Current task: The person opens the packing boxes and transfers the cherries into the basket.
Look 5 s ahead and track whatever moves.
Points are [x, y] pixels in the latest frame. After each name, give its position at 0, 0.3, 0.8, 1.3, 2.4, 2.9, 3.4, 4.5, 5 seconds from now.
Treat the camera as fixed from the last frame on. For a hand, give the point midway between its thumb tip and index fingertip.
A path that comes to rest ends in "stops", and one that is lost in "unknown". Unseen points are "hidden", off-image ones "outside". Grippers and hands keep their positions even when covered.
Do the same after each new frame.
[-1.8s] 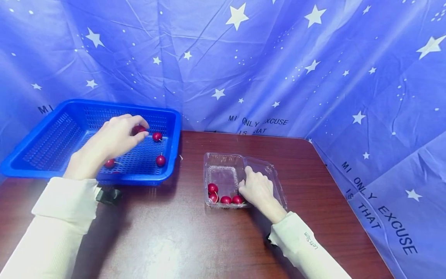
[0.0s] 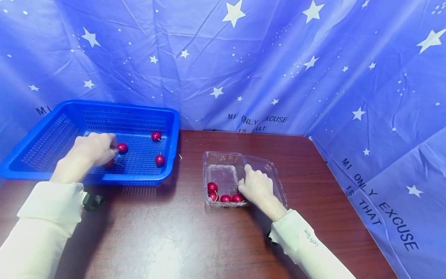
left hand: [120, 149] [123, 153] [125, 152] [131, 144] [188, 138] [214, 149] [222, 169] [225, 191] [224, 190]

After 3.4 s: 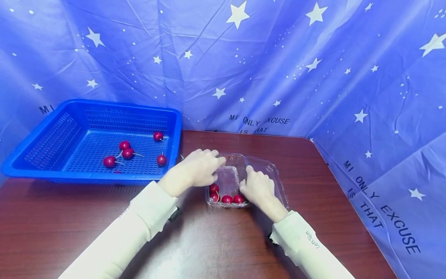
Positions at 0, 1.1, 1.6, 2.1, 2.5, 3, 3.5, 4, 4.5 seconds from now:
left hand: [224, 170] [226, 192] [225, 191] [228, 192] [230, 192] [229, 193] [230, 193] [233, 188] [234, 183]

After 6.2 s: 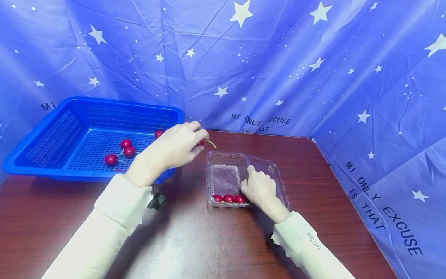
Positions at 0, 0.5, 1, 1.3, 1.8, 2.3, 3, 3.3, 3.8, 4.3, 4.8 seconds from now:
red cherry with stem: [201, 143] [183, 134] [158, 127] [147, 128] [127, 139] hidden hidden hidden [125, 169] stops
left hand: [210, 144] [191, 135] [167, 130] [157, 131] [136, 144] [123, 153] [116, 162] [117, 163] [117, 162] [120, 152] [127, 144]

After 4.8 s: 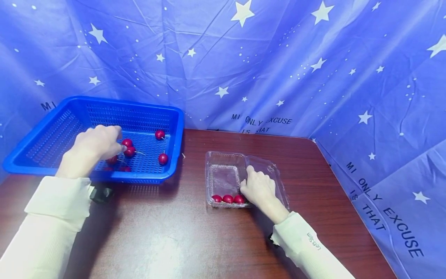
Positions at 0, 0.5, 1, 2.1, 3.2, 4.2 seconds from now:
left hand: [127, 143] [151, 132] [178, 145] [218, 176] [234, 201] [236, 196]

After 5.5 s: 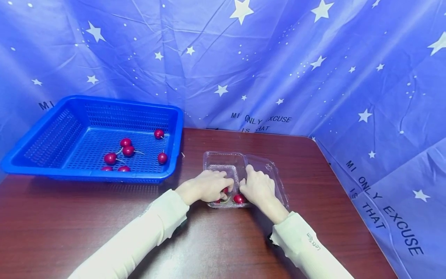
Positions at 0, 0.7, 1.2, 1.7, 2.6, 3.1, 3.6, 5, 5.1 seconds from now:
red cherry with stem: [224, 191] [225, 187] [227, 185] [227, 181] [219, 157] [209, 141] [197, 130] [136, 120] [132, 122]
left hand: [233, 197] [234, 193] [235, 190] [235, 185] [229, 161] [221, 145] [209, 133] [148, 123] [144, 125]

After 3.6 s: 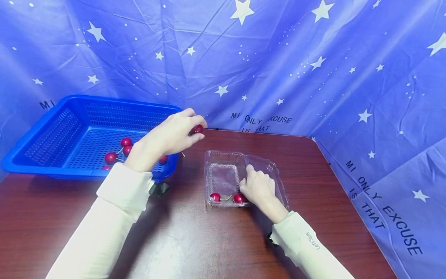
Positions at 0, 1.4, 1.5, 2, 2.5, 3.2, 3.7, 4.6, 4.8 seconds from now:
red cherry with stem: [197, 129] [137, 120] [133, 122] [120, 133] hidden hidden hidden [122, 163] [122, 163]
left hand: [210, 133] [149, 123] [145, 125] [132, 135] [129, 144] [130, 153] [129, 153] [135, 141] [137, 139]

